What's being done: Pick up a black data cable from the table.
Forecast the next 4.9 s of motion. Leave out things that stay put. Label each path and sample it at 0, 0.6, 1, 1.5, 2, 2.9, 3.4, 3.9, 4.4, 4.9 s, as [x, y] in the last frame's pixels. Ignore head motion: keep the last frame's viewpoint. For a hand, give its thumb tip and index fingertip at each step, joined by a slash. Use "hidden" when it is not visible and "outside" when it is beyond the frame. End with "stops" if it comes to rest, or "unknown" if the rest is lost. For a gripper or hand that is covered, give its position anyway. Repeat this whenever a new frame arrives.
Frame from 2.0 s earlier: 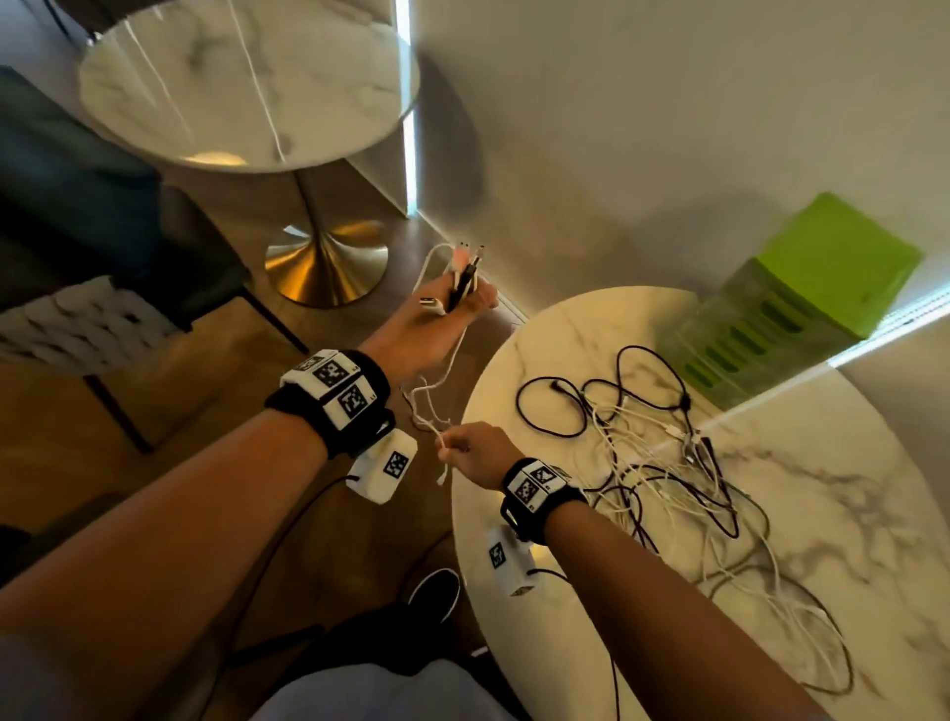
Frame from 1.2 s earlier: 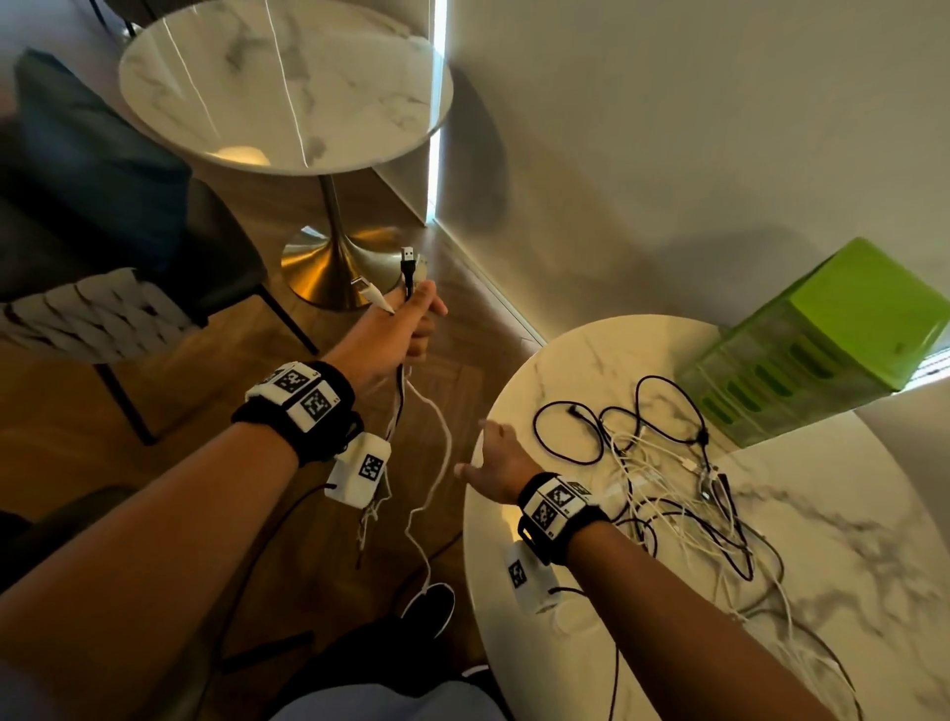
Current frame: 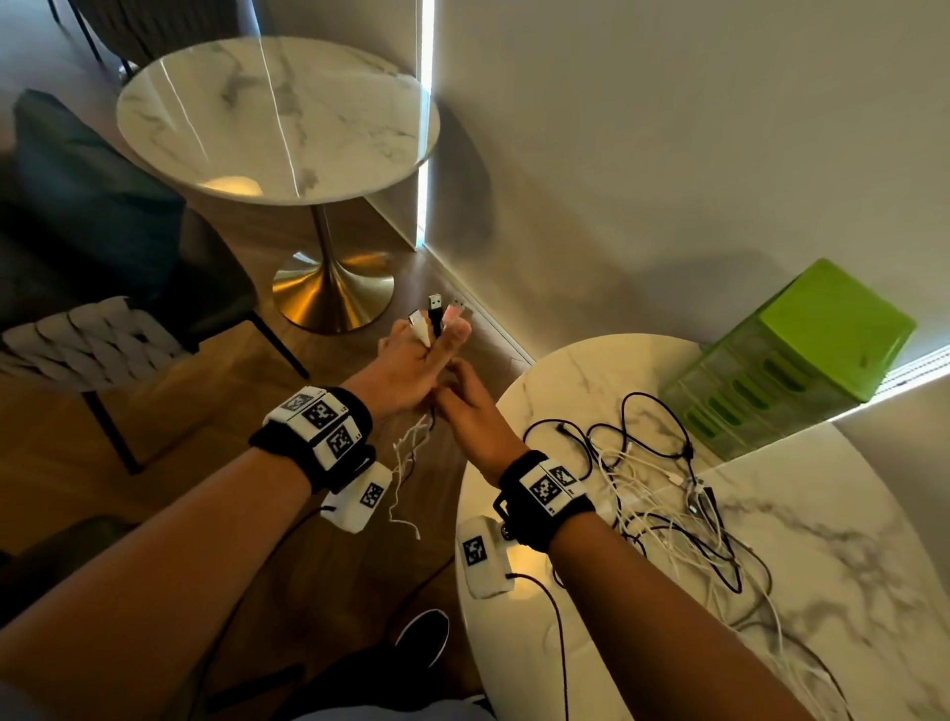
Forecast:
bundle of data cables: [433, 339] [482, 364] [549, 372] [680, 445] [717, 432] [675, 429] [744, 457] [732, 411] [744, 319] [757, 425]
black data cable: [639, 545] [639, 545] [639, 545] [639, 545] [639, 545] [753, 458] [778, 502] [771, 534] [755, 497] [772, 513]
left hand: [467, 319]/[464, 349] [531, 370]/[517, 365] [505, 431]/[500, 438] [609, 498]/[602, 477] [724, 431]/[711, 465] [674, 430]/[687, 453] [776, 470]/[751, 484] [738, 411]/[738, 449] [750, 313]/[747, 359] [778, 429]/[760, 482]
right hand: [431, 387]/[428, 360] [464, 391]/[444, 396] [534, 391]/[496, 427] [643, 465]/[658, 479] [667, 499]/[667, 477] [735, 456]/[733, 455] [751, 488]/[747, 484] [740, 547]/[713, 574] [729, 551]/[696, 558] [761, 473]/[721, 497]

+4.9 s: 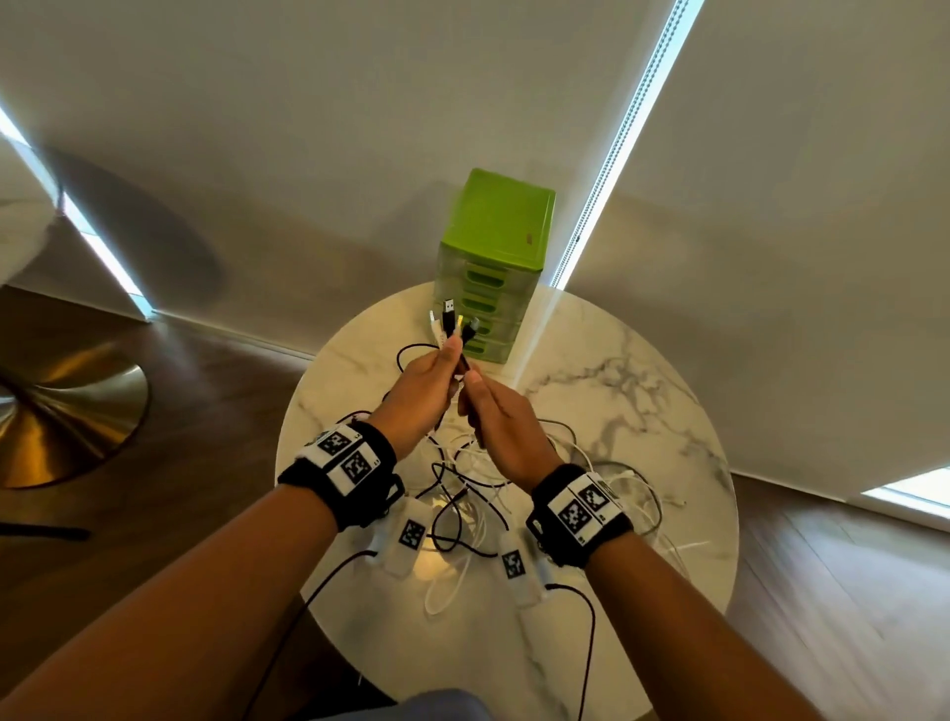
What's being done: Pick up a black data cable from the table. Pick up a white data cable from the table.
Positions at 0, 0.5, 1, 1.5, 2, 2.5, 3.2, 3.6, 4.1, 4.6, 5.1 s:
bundle of data cables: [451, 337] [402, 288] [446, 336] [468, 337] [404, 292] [489, 365] [427, 325] [293, 344] [53, 401] [109, 441] outside
black data cable: [463, 409] [474, 409] [509, 372] [493, 418] [502, 370] [521, 411] [484, 367] [380, 367] [253, 431] [226, 449] [155, 437]
left hand: [462, 333]/[482, 379] [418, 286]/[427, 314] [469, 335]/[462, 375] [485, 338]/[487, 365] [426, 287]/[419, 289] [507, 378]/[511, 377] [455, 330]/[456, 316] [327, 347]/[329, 355] [83, 371]/[105, 398] [147, 430]/[161, 442] outside/[34, 432]
right hand: [472, 373]/[457, 411] [494, 440]/[502, 477] [518, 385]/[520, 422] [483, 439]/[492, 462] [524, 424]/[519, 447] [508, 406]/[502, 427] [449, 400]/[449, 378] [382, 385]/[386, 392] [254, 497]/[270, 496] [135, 538]/[136, 484] [112, 494]/[125, 494]

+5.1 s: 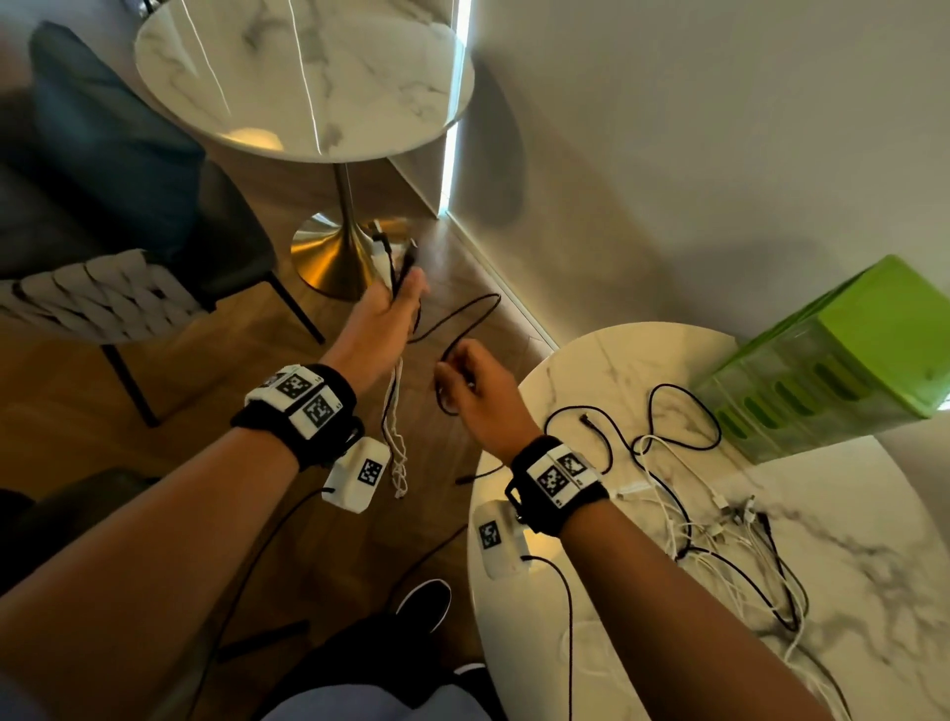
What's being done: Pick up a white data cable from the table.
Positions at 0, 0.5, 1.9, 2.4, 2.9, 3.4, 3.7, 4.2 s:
bundle of data cables: [396, 285] [402, 292] [490, 333] [566, 373] [680, 431] [715, 404] [683, 393] [684, 417]
black data cable: [463, 333] [445, 395] [485, 443] hidden hidden hidden hidden hidden
left hand: [419, 269]/[431, 290] [422, 285]/[427, 315] [509, 344]/[533, 325] [497, 356]/[481, 358] [650, 446]/[641, 441] [741, 404]/[722, 442] [703, 393]/[689, 418] [702, 435]/[678, 447]
right hand: [442, 366]/[446, 372] [463, 383]/[481, 329] [477, 355]/[455, 362] [553, 392]/[496, 404] [637, 473]/[655, 466] [692, 485]/[680, 471] [708, 475]/[703, 469] [701, 481]/[705, 486]

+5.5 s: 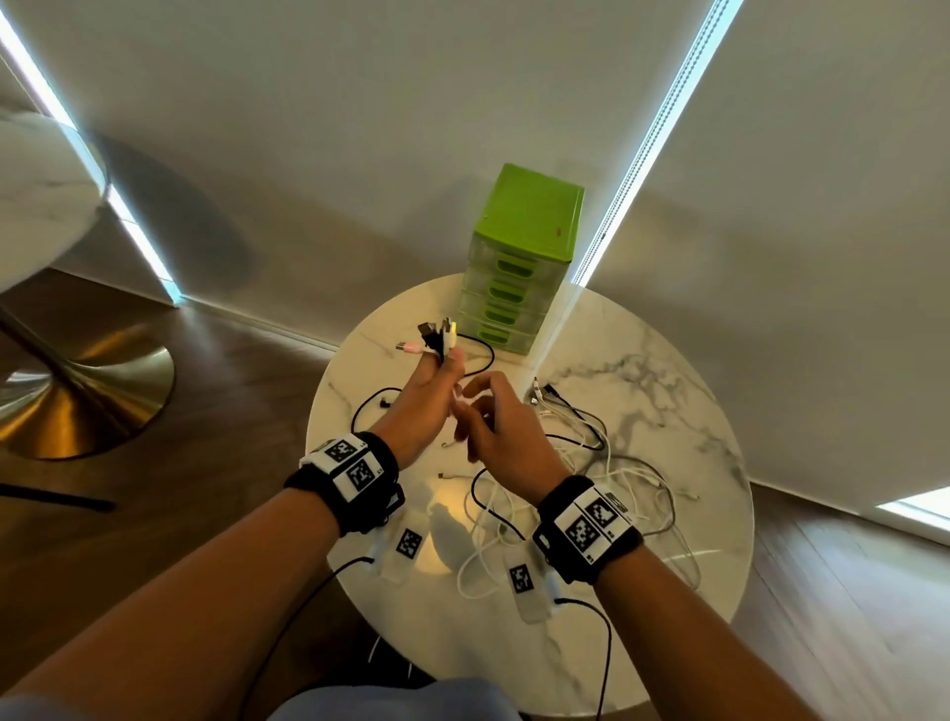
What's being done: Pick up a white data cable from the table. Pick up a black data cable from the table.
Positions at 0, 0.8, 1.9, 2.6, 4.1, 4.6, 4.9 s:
bundle of data cables: [441, 351] [431, 343] [478, 357] [396, 281] [44, 425] [65, 413] [26, 400]
black data cable: hidden hidden hidden hidden [131, 541] [199, 530] [175, 482]
white data cable: [463, 398] [480, 345] [533, 357] [516, 368] [103, 512] [75, 533] [104, 451]
left hand: [457, 345]/[467, 364] [449, 339]/[450, 380] [497, 359]/[498, 392] [419, 279]/[421, 291] [66, 397]/[118, 415] [94, 381]/[117, 424] [43, 365]/[73, 408]
right hand: [457, 401]/[462, 401] [498, 359]/[500, 395] [514, 381]/[519, 405] [545, 425]/[543, 447] [288, 527]/[307, 496] [159, 485]/[164, 484] [241, 471]/[246, 477]

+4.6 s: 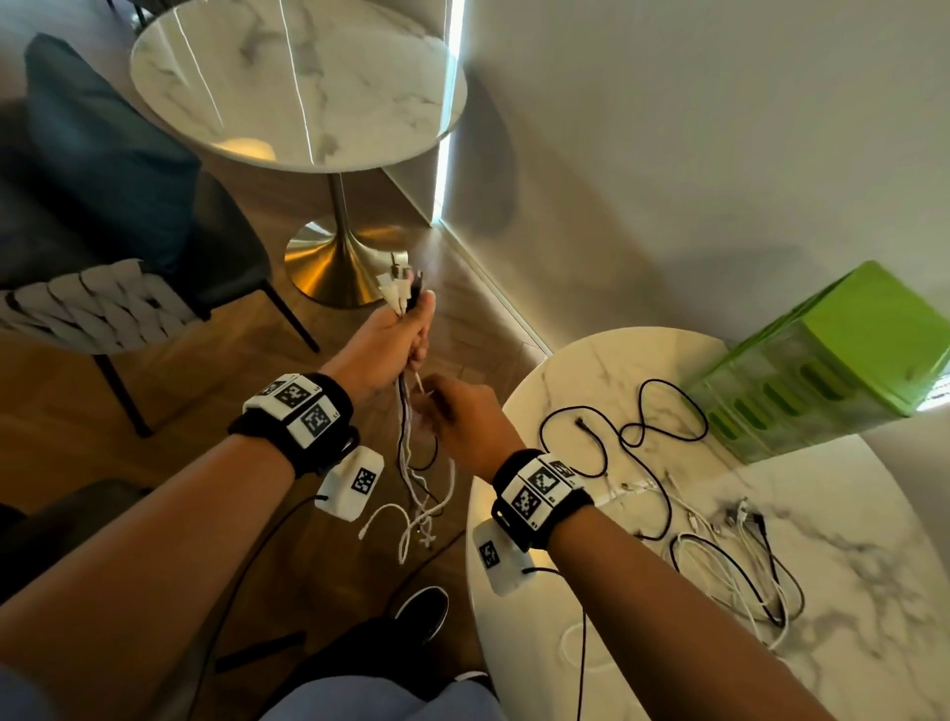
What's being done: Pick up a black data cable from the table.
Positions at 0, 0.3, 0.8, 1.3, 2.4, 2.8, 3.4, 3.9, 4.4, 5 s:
bundle of data cables: [402, 306] [385, 281] [455, 299] [521, 321] [644, 416] [752, 480] [767, 465] [768, 487] [773, 493] [739, 484]
black data cable: [430, 453] [431, 402] hidden hidden hidden hidden hidden hidden hidden hidden
white data cable: [445, 453] [468, 387] [444, 412] hidden hidden hidden hidden hidden hidden hidden
white data cable: hidden hidden hidden hidden hidden hidden [763, 553] [790, 556] [798, 560] [825, 584]
left hand: [431, 292]/[426, 333] [407, 261]/[406, 304] [498, 301]/[489, 330] [551, 338]/[539, 287] [644, 419]/[639, 419] [792, 486]/[802, 541] [778, 468]/[764, 495] [772, 495]/[761, 520] [778, 499]/[768, 526] [765, 498]/[743, 516]
right hand: [419, 395]/[418, 394] [464, 415]/[462, 421] [457, 341]/[448, 313] [498, 339]/[470, 354] [614, 441]/[628, 451] [678, 512]/[695, 476] [786, 570]/[774, 571] [788, 559]/[801, 566] [808, 576]/[798, 557] [847, 584]/[850, 568]

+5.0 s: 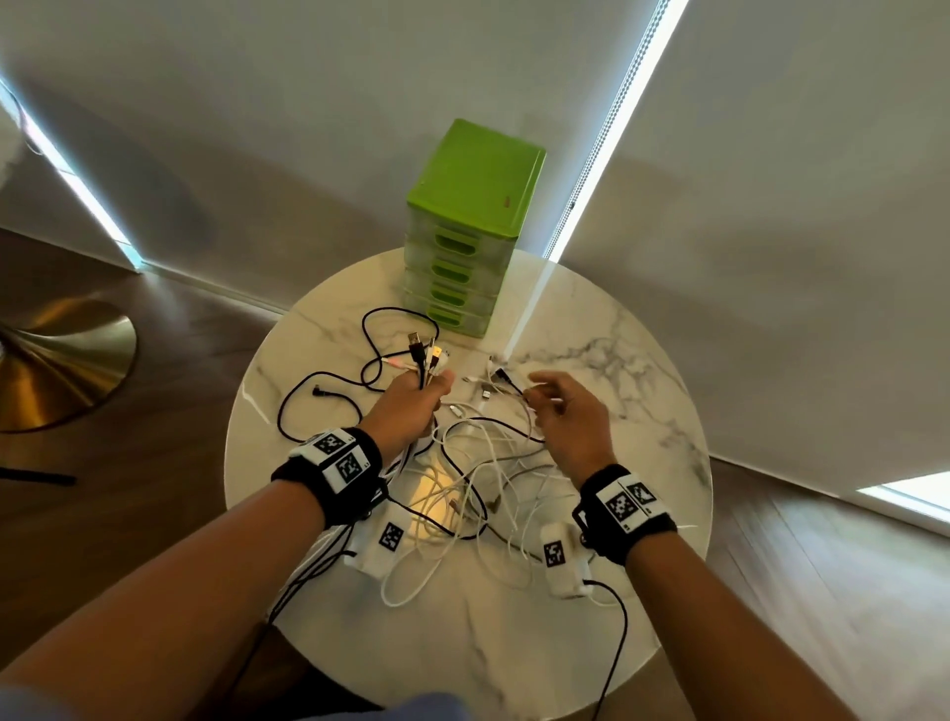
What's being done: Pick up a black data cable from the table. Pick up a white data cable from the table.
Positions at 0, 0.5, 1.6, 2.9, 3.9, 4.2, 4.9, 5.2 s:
bundle of data cables: [425, 369] [425, 370] [388, 337] [433, 349] [354, 268] [392, 302] [456, 343] [381, 294]
white data cable: [520, 404] [463, 404] [457, 371] [488, 372] [459, 374] [499, 350] [476, 399] [422, 391]
left hand: [447, 367]/[443, 392] [457, 367]/[442, 396] [394, 332]/[411, 383] [455, 345]/[452, 388] [378, 267]/[376, 291] [419, 302]/[411, 329] [475, 343]/[464, 361] [409, 298]/[400, 308]
right hand: [532, 394]/[528, 381] [456, 405]/[455, 385] [493, 385]/[490, 426] [497, 389]/[497, 425] [519, 436]/[529, 456] [525, 391]/[521, 417] [474, 408]/[479, 412] [458, 392]/[453, 364]

